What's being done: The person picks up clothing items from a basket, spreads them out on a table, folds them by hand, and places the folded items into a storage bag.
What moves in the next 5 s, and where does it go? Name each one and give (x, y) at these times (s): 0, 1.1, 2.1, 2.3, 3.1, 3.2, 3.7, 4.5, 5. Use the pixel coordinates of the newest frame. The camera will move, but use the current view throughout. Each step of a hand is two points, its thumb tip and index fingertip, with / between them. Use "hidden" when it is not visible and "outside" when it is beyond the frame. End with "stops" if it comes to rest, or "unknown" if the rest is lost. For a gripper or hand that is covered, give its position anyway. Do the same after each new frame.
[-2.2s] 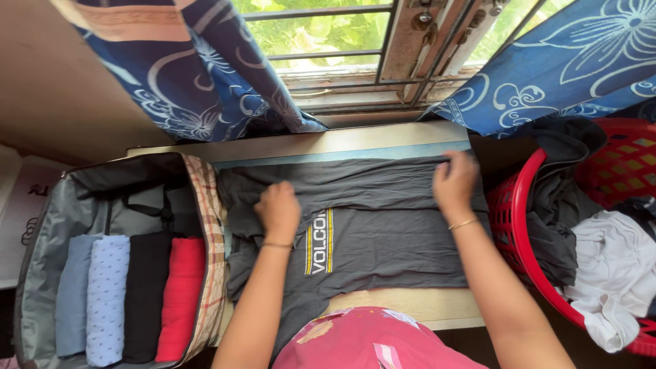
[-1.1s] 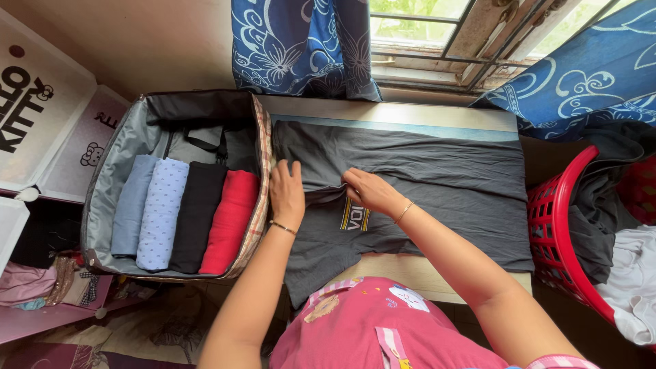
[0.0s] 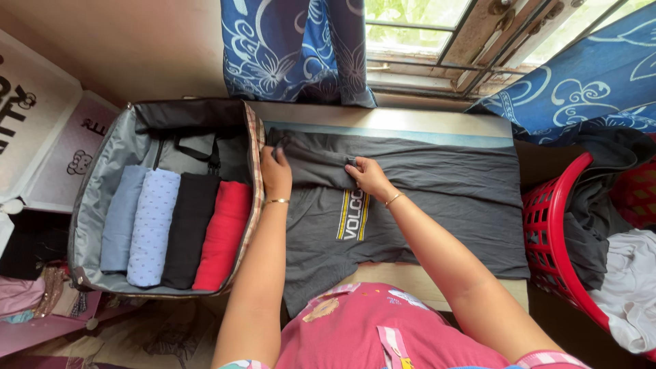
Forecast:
dark grey Volcom T-shirt: (398, 195) (385, 198) (390, 198) (388, 197) (387, 208) (389, 208) (391, 212) (396, 185) (400, 178)
left hand: (282, 150)/(277, 152) (284, 134)/(281, 129) (303, 219)/(303, 211) (293, 238)/(287, 220) (332, 307)/(313, 274) (322, 310)/(313, 276) (295, 284)/(303, 267) (322, 141)/(316, 136) (304, 135)/(303, 125)
right hand: (345, 168)/(347, 173) (515, 151)/(515, 143) (510, 236)/(511, 218) (515, 255)/(526, 242) (538, 290)/(538, 272) (536, 289)/(541, 276) (556, 284)/(560, 280) (559, 250)/(549, 234) (536, 224)/(538, 224)

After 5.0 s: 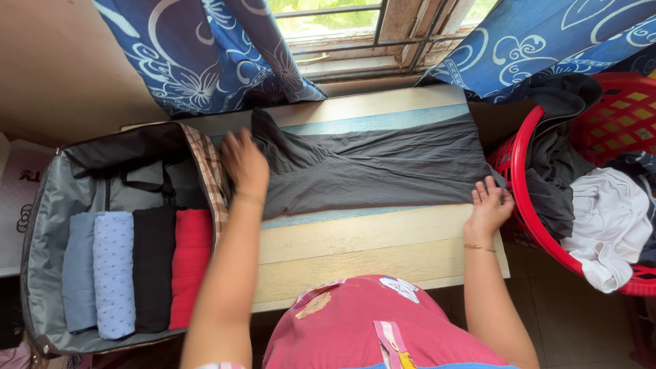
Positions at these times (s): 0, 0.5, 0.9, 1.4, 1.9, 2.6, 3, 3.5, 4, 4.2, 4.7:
dark grey Volcom T-shirt: (359, 169) (352, 173) (353, 169) (362, 169) (355, 165) (351, 168) (349, 173) (355, 173) (349, 169) (346, 168) (341, 163)
left hand: (252, 145)/(247, 135) (261, 204)/(238, 183) (274, 169)/(272, 162) (371, 149)/(365, 149) (401, 188)/(410, 172) (395, 197)/(404, 192) (405, 199)/(409, 185) (398, 200)/(406, 196) (291, 180)/(277, 166) (276, 189)/(239, 174) (261, 172)/(243, 162)
right hand: (497, 188)/(500, 186) (493, 149)/(498, 146) (487, 166)/(506, 145) (493, 162)/(494, 170) (489, 146)/(497, 154) (510, 113)/(501, 120) (483, 146)/(487, 153) (490, 171)/(495, 172) (456, 163)/(468, 140) (347, 131)/(350, 116) (236, 116)/(250, 120)

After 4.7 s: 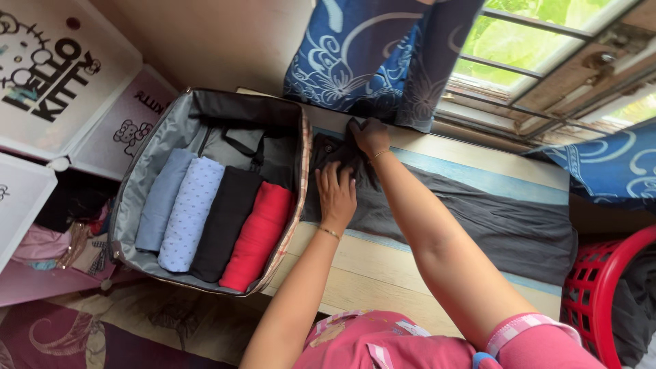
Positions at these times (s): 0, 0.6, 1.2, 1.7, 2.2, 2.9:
dark grey Volcom T-shirt: (435, 205) (439, 212) (446, 210) (442, 227) (448, 233) (445, 234)
left hand: (356, 180)/(347, 164) (352, 167)/(361, 173) (319, 160)/(340, 156) (357, 218)/(349, 179) (344, 192)/(348, 186) (340, 195)/(344, 190)
right hand: (353, 118)/(362, 126) (381, 129)/(388, 130) (375, 198)/(343, 189) (386, 223)/(398, 211) (402, 223)/(403, 211) (385, 229)/(381, 205)

